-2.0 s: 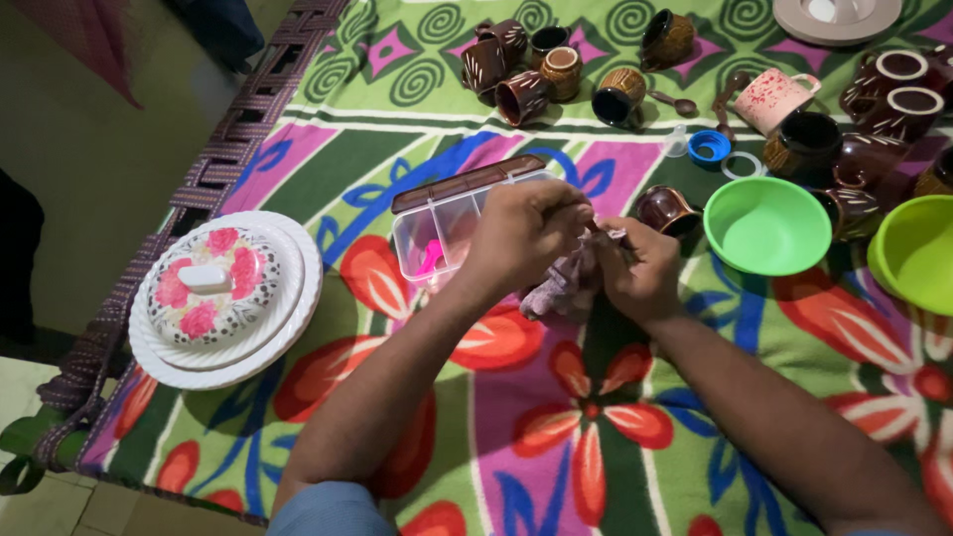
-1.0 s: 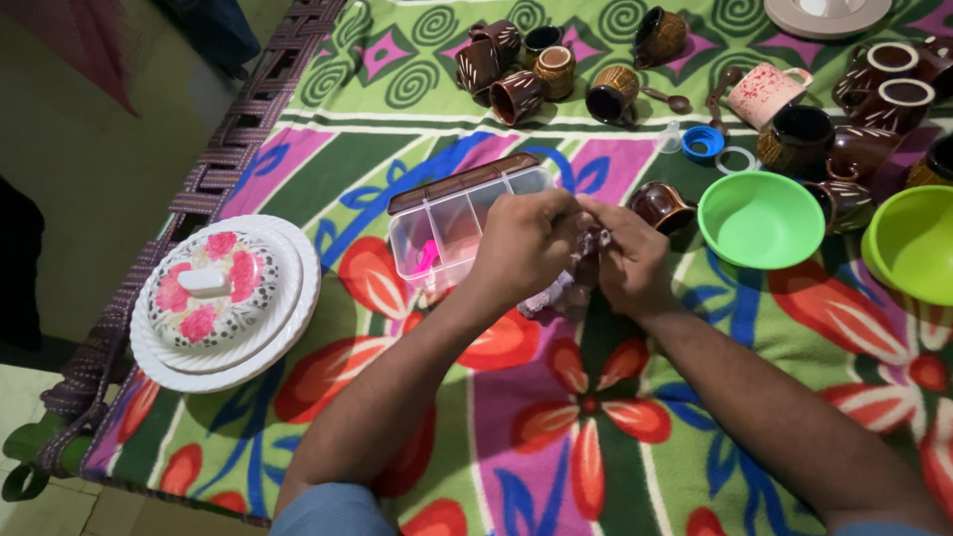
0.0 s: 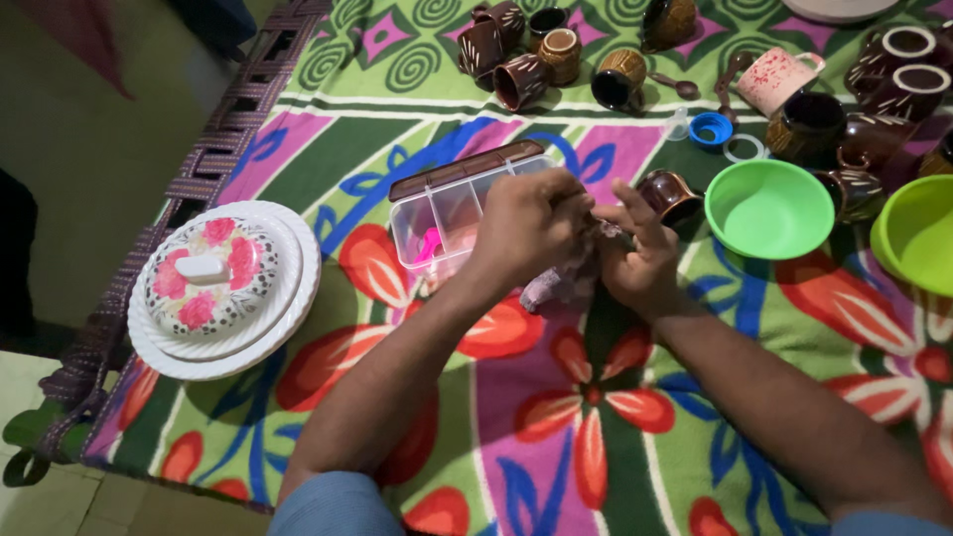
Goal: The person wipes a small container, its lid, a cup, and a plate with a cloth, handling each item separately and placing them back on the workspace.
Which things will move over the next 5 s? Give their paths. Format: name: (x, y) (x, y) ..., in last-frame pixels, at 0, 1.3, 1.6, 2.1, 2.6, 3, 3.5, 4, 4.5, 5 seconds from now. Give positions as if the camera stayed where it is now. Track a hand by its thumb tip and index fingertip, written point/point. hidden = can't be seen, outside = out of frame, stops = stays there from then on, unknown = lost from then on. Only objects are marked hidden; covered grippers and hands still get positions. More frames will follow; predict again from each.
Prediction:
mauve cloth: (566, 278) (568, 254) (578, 259) (570, 257) (578, 250) (578, 262) (572, 265) (582, 262) (580, 256) (679, 196)
small brown spoon: hidden hidden hidden (563, 201) (567, 196) (560, 186) (551, 173) (543, 159) (550, 179) (552, 181)
left hand: (586, 200)/(581, 197) (580, 199)/(572, 196) (583, 207)/(583, 204) (564, 176)/(563, 182) (566, 161)/(562, 174) (594, 189)/(589, 201) (581, 183)/(571, 189) (522, 131)/(522, 141) (535, 142)/(532, 158) (530, 141)/(529, 153)
right hand: (606, 225)/(620, 183) (593, 226)/(595, 174) (591, 228)/(599, 174) (584, 227)/(594, 178) (600, 220)/(598, 191) (589, 219)/(593, 189) (595, 234)/(606, 181) (613, 228)/(618, 213) (610, 201)/(625, 196) (746, 131)/(785, 137)

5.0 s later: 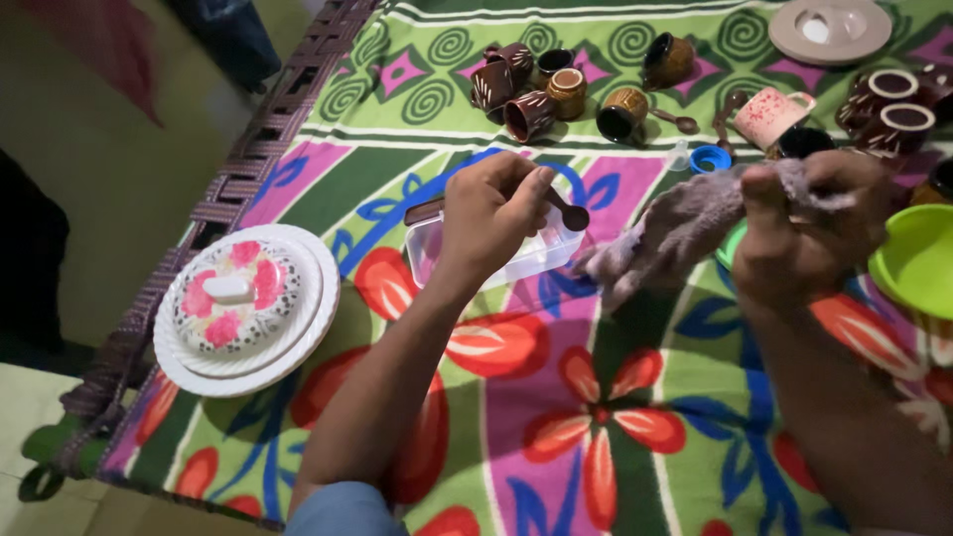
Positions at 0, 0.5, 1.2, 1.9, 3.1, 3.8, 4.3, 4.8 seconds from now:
mauve cloth: (685, 226) (613, 286) (601, 287) (614, 297) (602, 292) (611, 300) (611, 299) (619, 305)
small brown spoon: (564, 210) (583, 232) (584, 230) hidden hidden hidden hidden hidden
left hand: (545, 173)/(542, 183) (563, 189)/(562, 205) (579, 199)/(577, 209) (596, 224)/(590, 221) (600, 221)/(594, 217) (593, 223)/(587, 225) (584, 218)/(580, 222) (621, 234)/(604, 234)
right hand: (747, 168)/(783, 174) (614, 238)/(599, 225) (601, 241)/(597, 247) (599, 264)/(589, 264) (587, 260)/(588, 270) (591, 264)/(579, 264) (590, 255)/(582, 265) (606, 252)/(598, 264)

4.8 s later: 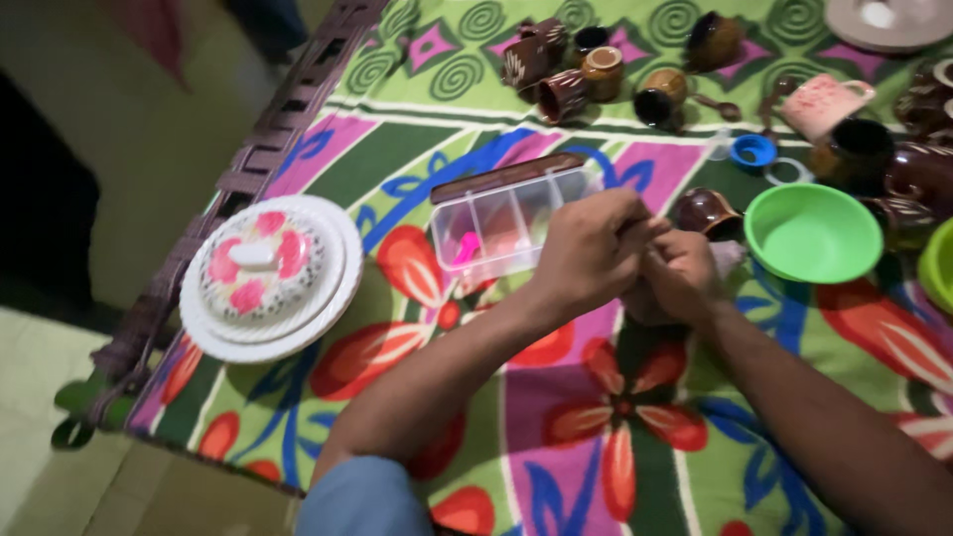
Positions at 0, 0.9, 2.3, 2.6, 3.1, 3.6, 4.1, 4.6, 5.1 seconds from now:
mauve cloth: (648, 298) (644, 283) (682, 260) (775, 211) (806, 186) (745, 228) (637, 246) (624, 234) (619, 232)
small brown spoon: (719, 107) (719, 107) (719, 107) (722, 114) (728, 127) (735, 143) (626, 228) (541, 296) hidden
left hand: (660, 224)/(642, 223) (498, 202)/(504, 202) (655, 216)/(648, 209) (718, 127)/(746, 113) (725, 103)/(733, 96) (735, 162)/(747, 141) (533, 302)/(527, 285) stops
right hand: (638, 243)/(629, 256) (645, 253)/(620, 240) (715, 182)/(733, 160) (908, 160)/outside (892, 125)/outside (868, 118)/(865, 112) (555, 292)/(552, 276) (559, 266)/(560, 248) (543, 304)/(539, 285)

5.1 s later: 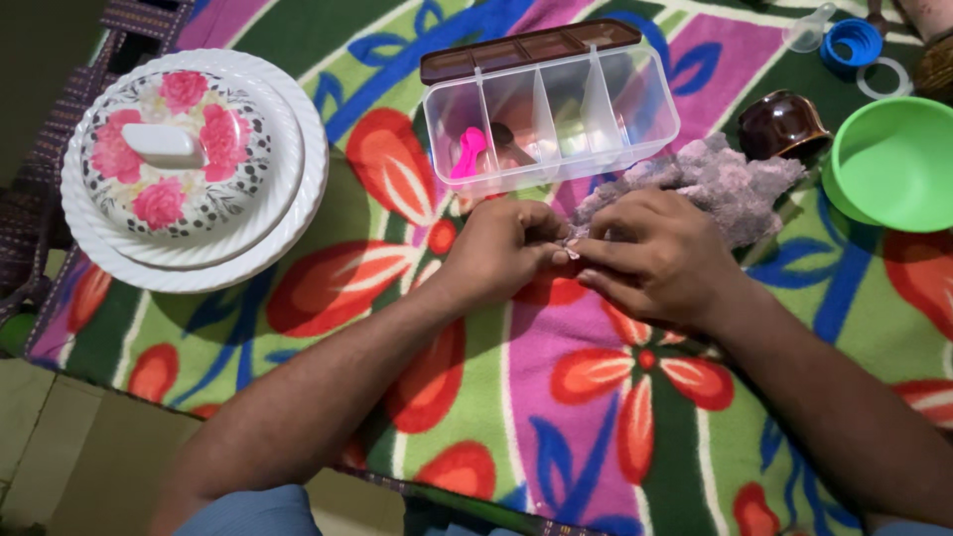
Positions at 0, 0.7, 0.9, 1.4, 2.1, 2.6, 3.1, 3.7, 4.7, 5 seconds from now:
mauve cloth: (712, 188) (722, 197) (727, 204) (757, 198) (734, 195) (735, 197) (732, 200) (723, 197) stops
left hand: (566, 257)/(564, 243) (573, 268)/(580, 255) (573, 266)/(582, 252) (577, 238)/(590, 245) (584, 235)/(595, 245) (595, 246)/(593, 244) (595, 243)/(593, 262) (597, 250)/(590, 246) (577, 219)/(577, 243) (609, 250)/(599, 244)
right hand: (585, 274)/(582, 249) (601, 284)/(599, 272) (599, 286)/(591, 266) (632, 224)/(640, 194) (600, 256)/(604, 220) (614, 230)/(608, 225) (609, 237)/(603, 232) (606, 232)/(585, 230) (603, 257)/(579, 220) (615, 213)/(599, 230)

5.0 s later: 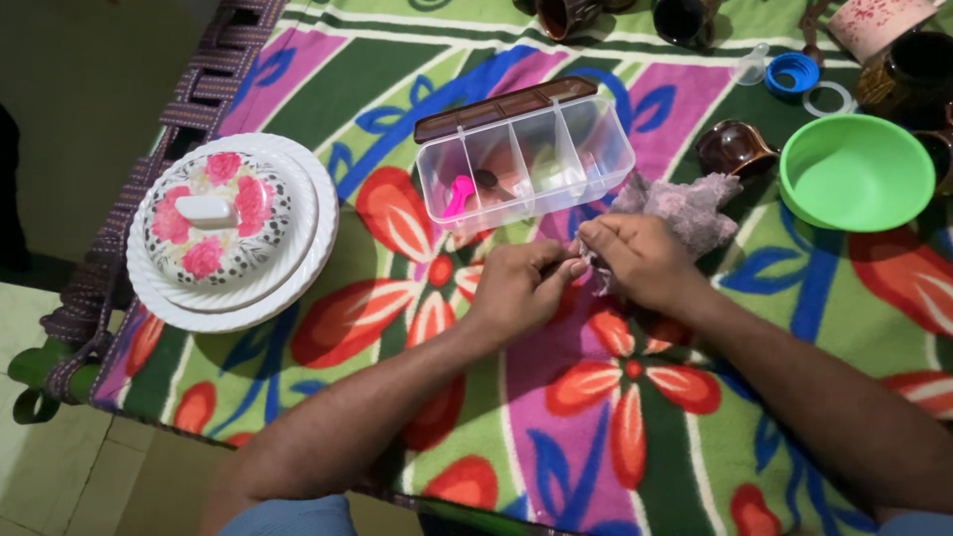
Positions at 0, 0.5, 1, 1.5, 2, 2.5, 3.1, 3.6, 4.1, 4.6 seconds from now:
mauve cloth: (677, 210) (677, 219) (676, 210) (674, 210) (678, 211) (706, 216) (671, 221) (674, 224) (669, 217) (654, 240)
small brown spoon: hidden hidden hidden hidden (571, 252) (550, 244) (573, 244) (592, 244) (571, 208) (550, 170)
left hand: (580, 263)/(573, 260) (537, 226)/(534, 259) (549, 240)/(554, 256) (557, 255)/(543, 265) (558, 256)/(556, 250) (535, 225)/(541, 236) (569, 254)/(584, 280) (588, 289)/(598, 275) (569, 284)/(583, 261) (538, 170)/(558, 160)
right hand: (586, 232)/(577, 249) (580, 267)/(553, 222) (581, 256)/(577, 226) (586, 257)/(569, 246) (584, 260)/(566, 247) (607, 223)/(604, 237) (581, 265)/(562, 212) (584, 267)/(571, 254) (715, 161)/(684, 197) (678, 194)/(652, 227)

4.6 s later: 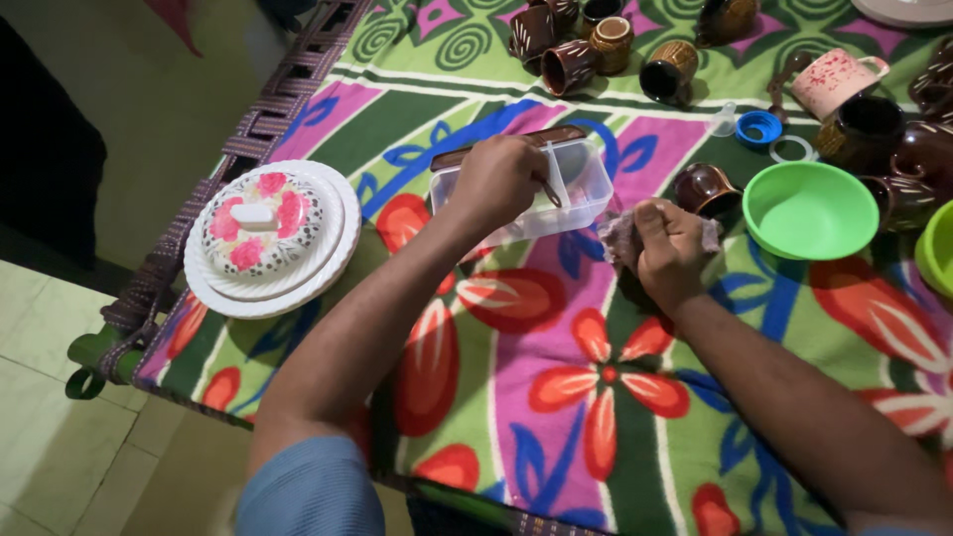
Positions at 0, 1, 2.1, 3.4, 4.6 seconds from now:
mauve cloth: (628, 244) (698, 218) (716, 228) (641, 216) (627, 229)
small brown spoon: (776, 100) (776, 100) (776, 100) hidden (560, 252)
left hand: (534, 183)/(550, 176) (739, 368)/(737, 349) (803, 68)/(819, 59) (561, 275)/(561, 274) (541, 254)/(551, 261)
right hand: (646, 204)/(628, 234) (678, 194)/(649, 223) (671, 209)/(653, 233) (589, 259)/(563, 241) (625, 242)/(598, 213)

